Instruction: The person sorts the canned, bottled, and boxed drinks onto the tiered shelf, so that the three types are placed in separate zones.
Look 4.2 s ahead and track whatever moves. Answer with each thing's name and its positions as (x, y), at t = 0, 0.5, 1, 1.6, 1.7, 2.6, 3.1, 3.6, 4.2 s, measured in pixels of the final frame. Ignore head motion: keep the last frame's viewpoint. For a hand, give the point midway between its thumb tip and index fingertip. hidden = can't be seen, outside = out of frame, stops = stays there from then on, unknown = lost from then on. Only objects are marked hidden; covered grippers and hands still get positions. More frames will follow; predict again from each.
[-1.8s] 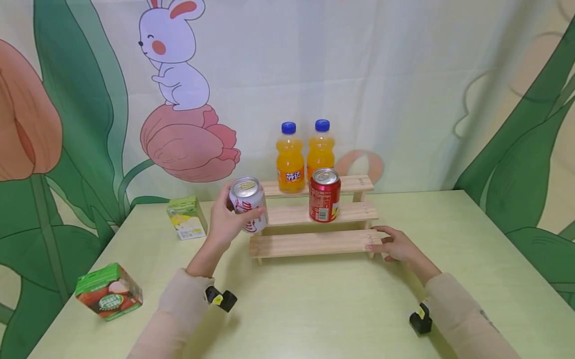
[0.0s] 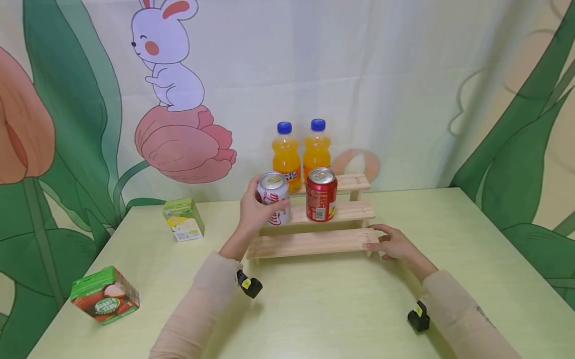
left hand: (280, 187) (282, 185) (281, 187) (276, 190) (276, 190) (272, 190) (267, 199) (257, 209) (241, 217)

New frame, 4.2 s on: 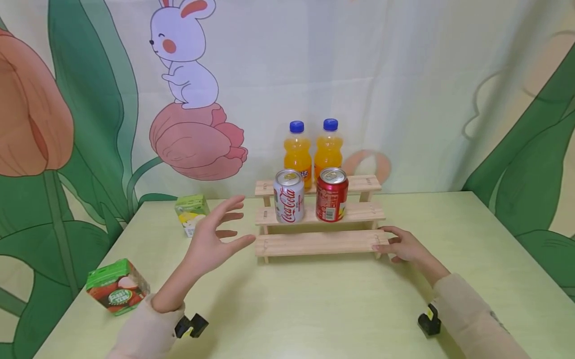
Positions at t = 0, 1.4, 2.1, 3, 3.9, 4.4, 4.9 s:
left hand: (253, 215) (219, 240) (194, 241) (166, 245) (126, 253) (117, 259) (125, 268)

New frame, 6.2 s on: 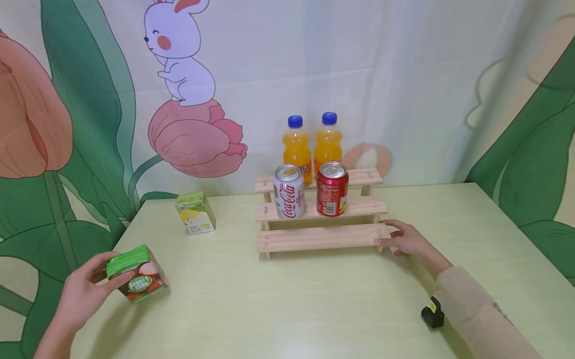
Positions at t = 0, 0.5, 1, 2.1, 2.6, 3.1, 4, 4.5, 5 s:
green and red juice box: (137, 273) (147, 268) (168, 265) (203, 254) (222, 252) (240, 247) (271, 241) (287, 233) (302, 226)
left hand: (141, 257) (152, 252) (173, 252) (205, 241) (223, 240) (241, 236) (271, 227) (285, 219) (298, 212)

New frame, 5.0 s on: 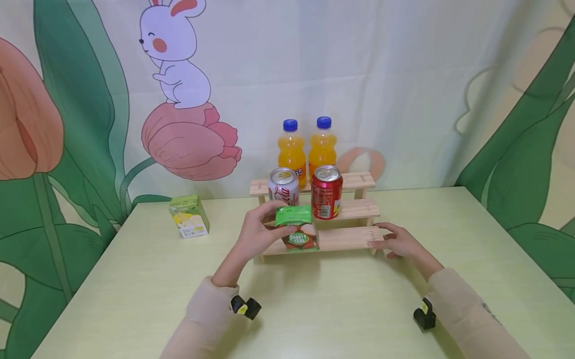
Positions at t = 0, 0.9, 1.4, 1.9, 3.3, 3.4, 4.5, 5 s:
green and red juice box: (296, 228) (321, 226) (328, 227) stops
left hand: (293, 215) (317, 214) (324, 215) (326, 213) (312, 212) (312, 214) (294, 221) (279, 220)

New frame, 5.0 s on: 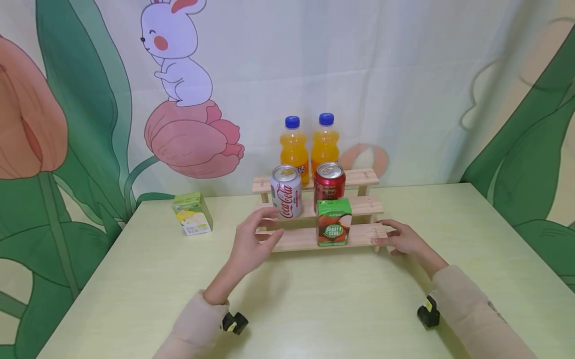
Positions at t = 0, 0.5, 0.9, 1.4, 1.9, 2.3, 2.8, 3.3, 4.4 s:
left hand: (281, 218) (260, 213) (246, 211) (223, 208) (203, 205) (190, 200) (187, 198) (193, 197) (197, 198)

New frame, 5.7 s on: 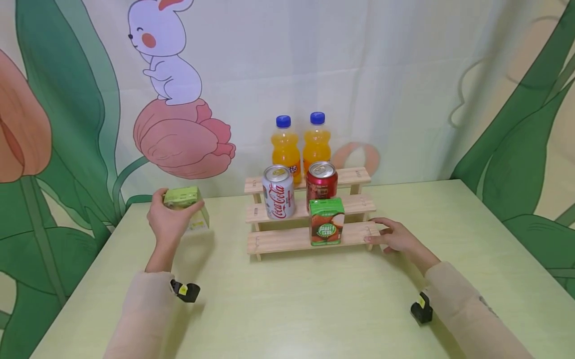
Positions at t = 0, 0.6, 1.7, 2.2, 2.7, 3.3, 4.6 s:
light green and yellow juice box: (187, 209) (193, 211) (215, 224) (232, 227) (249, 225) (269, 225) (281, 224)
left hand: (192, 193) (199, 195) (221, 208) (236, 209) (255, 208) (273, 209) (278, 209)

